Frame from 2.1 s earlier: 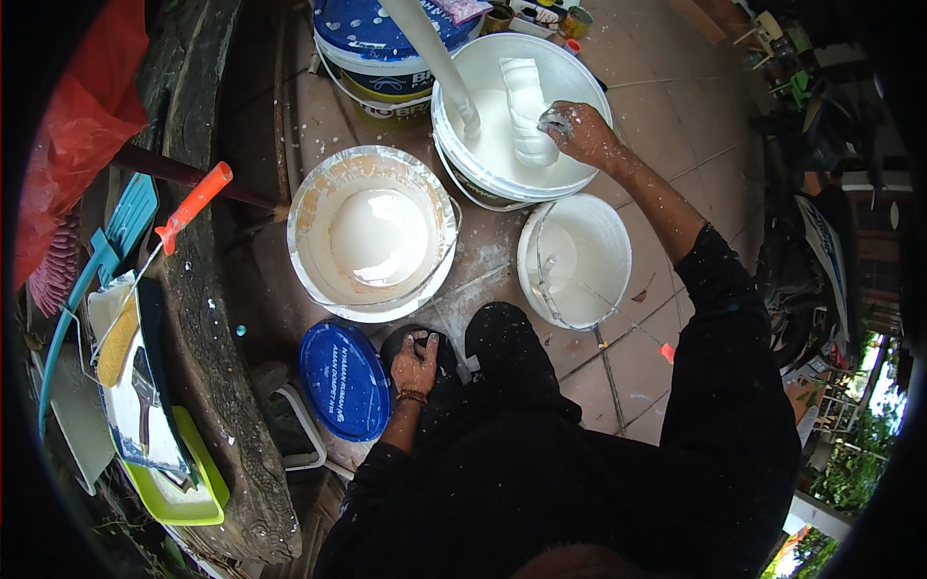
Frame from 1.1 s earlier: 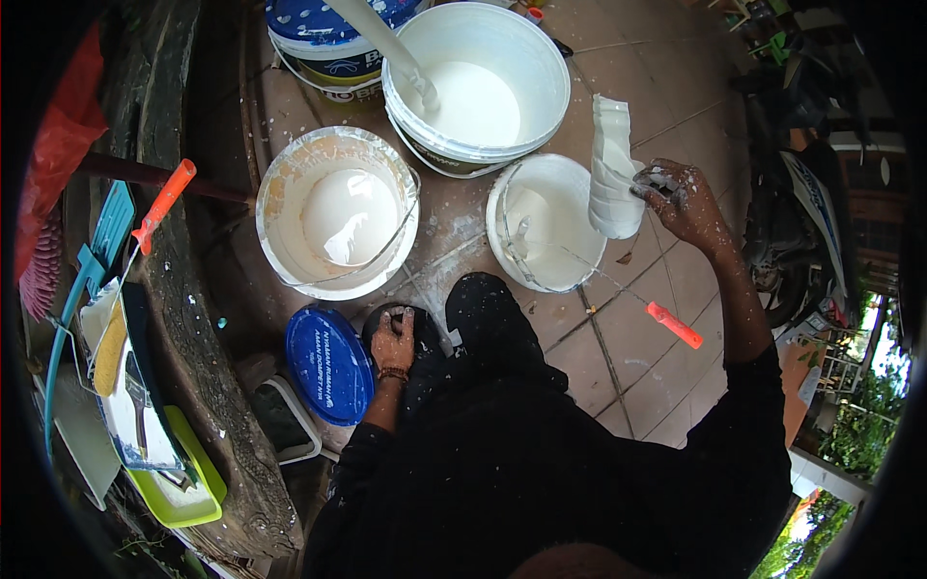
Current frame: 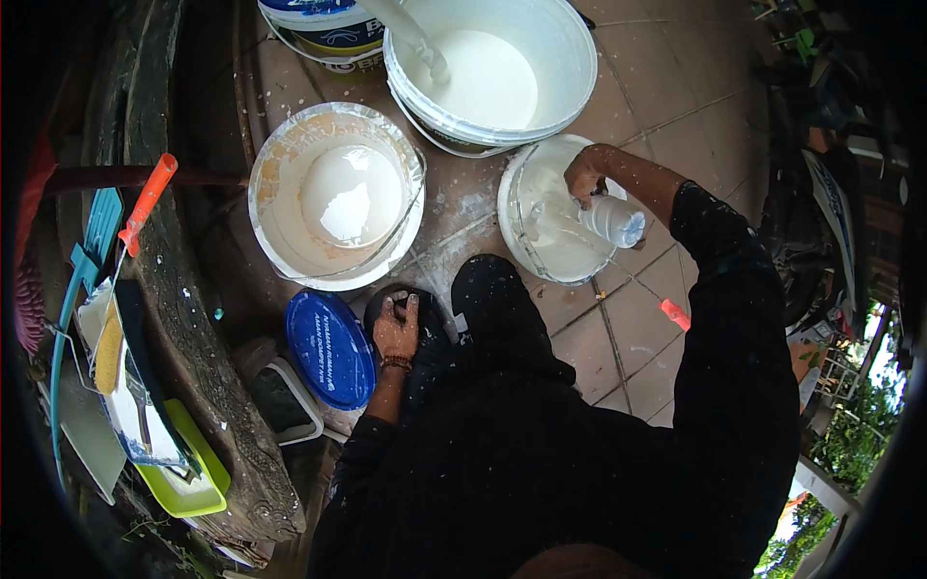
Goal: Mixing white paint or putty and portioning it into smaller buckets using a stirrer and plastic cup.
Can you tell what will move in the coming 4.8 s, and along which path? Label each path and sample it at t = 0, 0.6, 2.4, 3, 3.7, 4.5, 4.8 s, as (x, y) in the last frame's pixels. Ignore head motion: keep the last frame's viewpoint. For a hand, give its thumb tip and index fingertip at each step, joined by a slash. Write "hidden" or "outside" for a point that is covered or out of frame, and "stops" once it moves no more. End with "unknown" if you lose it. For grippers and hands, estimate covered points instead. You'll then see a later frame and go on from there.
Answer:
paint-coated plastic bottle scoop: (600, 216) (599, 215) (612, 217) (617, 211) stops
right hand: (584, 214)/(589, 205) (579, 211)/(584, 202) (596, 213)/(600, 203) (598, 208)/(603, 198) stops

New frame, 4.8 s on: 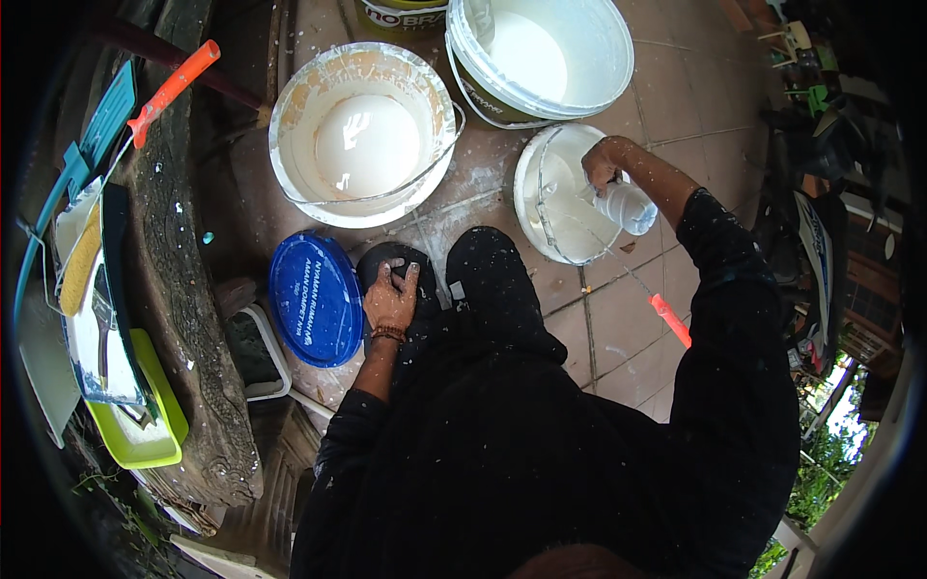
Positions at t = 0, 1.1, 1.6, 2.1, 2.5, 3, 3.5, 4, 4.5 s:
paint-coated plastic bottle scoop: (623, 204) (603, 213) (602, 225) (588, 222) (587, 219) (591, 220) (602, 223) (622, 224) (688, 170)
right hand: (604, 199)/(608, 189) (585, 203)/(591, 195) (589, 219)/(596, 211) (572, 215)/(582, 205) (573, 215)/(581, 206) (580, 211)/(582, 198) (610, 223)/(615, 214) (641, 231)/(639, 220) (711, 168)/(706, 139)

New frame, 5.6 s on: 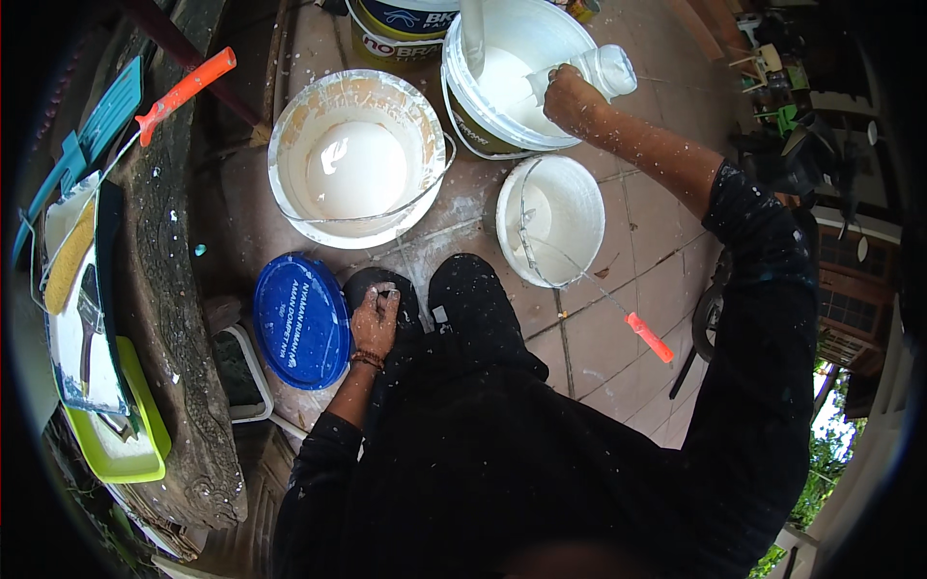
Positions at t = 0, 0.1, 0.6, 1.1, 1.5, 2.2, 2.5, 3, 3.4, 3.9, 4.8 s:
paint-coated plastic bottle scoop: (585, 75) (593, 81) (594, 101) (592, 103) (592, 104) (591, 103) (591, 103) (592, 84) (594, 96) (587, 86) (589, 95)
right hand: (574, 111)/(575, 105) (580, 115)/(580, 108) (581, 131)/(583, 126) (580, 135)/(587, 132) (578, 132)/(585, 130) (577, 134)/(584, 132) (577, 133)/(582, 131) (582, 112)/(587, 109) (581, 133)/(583, 130) (576, 118)/(582, 117) (581, 140)/(582, 131)

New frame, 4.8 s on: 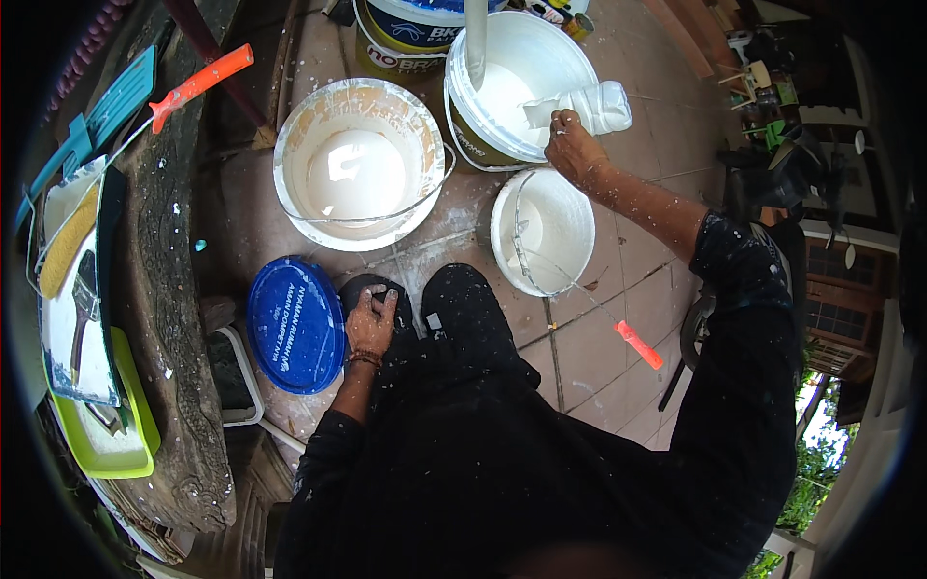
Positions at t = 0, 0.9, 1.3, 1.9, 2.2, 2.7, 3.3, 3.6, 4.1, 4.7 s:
paint-coated plastic bottle scoop: (581, 110) (603, 102) (591, 99) (537, 116) (546, 115) (560, 108) (558, 107) (569, 105) (550, 85) (377, 151)
right hand: (572, 153)/(574, 145) (629, 109)/(626, 88) (602, 72)/(597, 72) (574, 117)/(565, 115) (580, 118)/(573, 120) (581, 124)/(573, 123) (585, 103)/(584, 100) (591, 116)/(595, 108) (550, 124)/(555, 102) (367, 146)/(366, 138)

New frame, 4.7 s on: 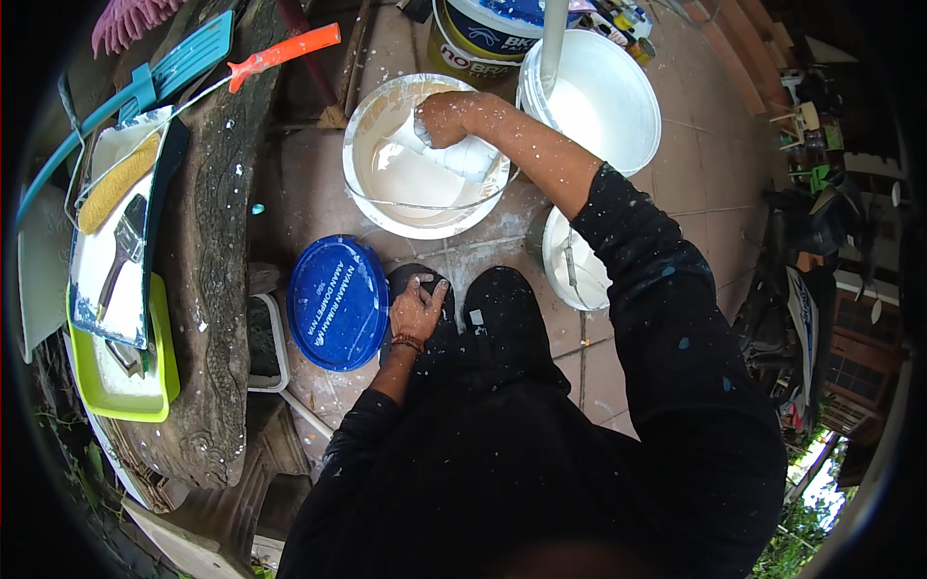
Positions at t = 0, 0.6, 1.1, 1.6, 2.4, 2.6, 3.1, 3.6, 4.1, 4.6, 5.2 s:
paint-coated plastic bottle scoop: (446, 146) (431, 162) (419, 151) (600, 119) (585, 242) (577, 250) (574, 247) (585, 247) (592, 245) (590, 244) (605, 239)
right hand: (437, 140)/(437, 133) (429, 161)/(428, 160) (443, 163)/(438, 158) (628, 173)/(623, 150) (601, 255)/(597, 248) (594, 252)/(590, 246) (588, 256)/(585, 250) (598, 261)/(597, 253) (606, 259)/(607, 249) (603, 260)/(603, 248) (615, 252)/(613, 247)

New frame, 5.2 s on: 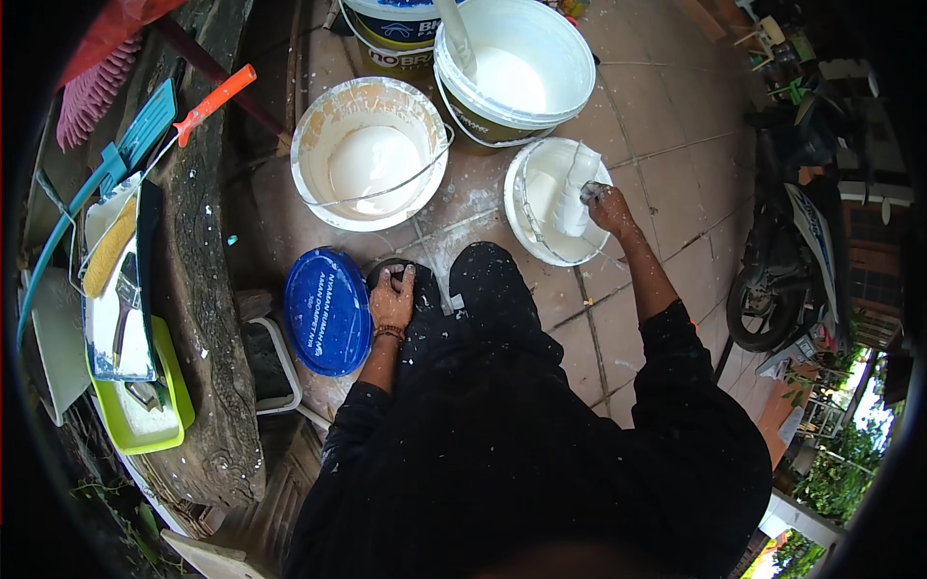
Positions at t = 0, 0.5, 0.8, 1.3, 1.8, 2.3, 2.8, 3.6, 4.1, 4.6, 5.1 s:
paint-coated plastic bottle scoop: (575, 191) (581, 227) (591, 222) (596, 207) (586, 219) (576, 234) (596, 210) (358, 109) (360, 164) (364, 174) (381, 171)
left hand: (411, 270)/(399, 272) (412, 270)/(399, 275) (411, 270)/(399, 275) (411, 271)/(401, 274) (412, 272)/(399, 274) (403, 267)/(393, 268) (407, 283)/(406, 276) (408, 306)/(400, 291) (415, 309)/(403, 294) (403, 304)/(398, 291) (446, 281)/(435, 266)
right hand: (588, 201)/(585, 196) (591, 213)/(590, 205) (592, 205)/(592, 203) (593, 182)/(587, 181) (585, 197)/(583, 196) (578, 209)/(576, 206) (595, 203)/(598, 200) (374, 129)/(371, 114) (412, 170)/(415, 163) (411, 176)/(408, 168) (556, 218)/(555, 200)

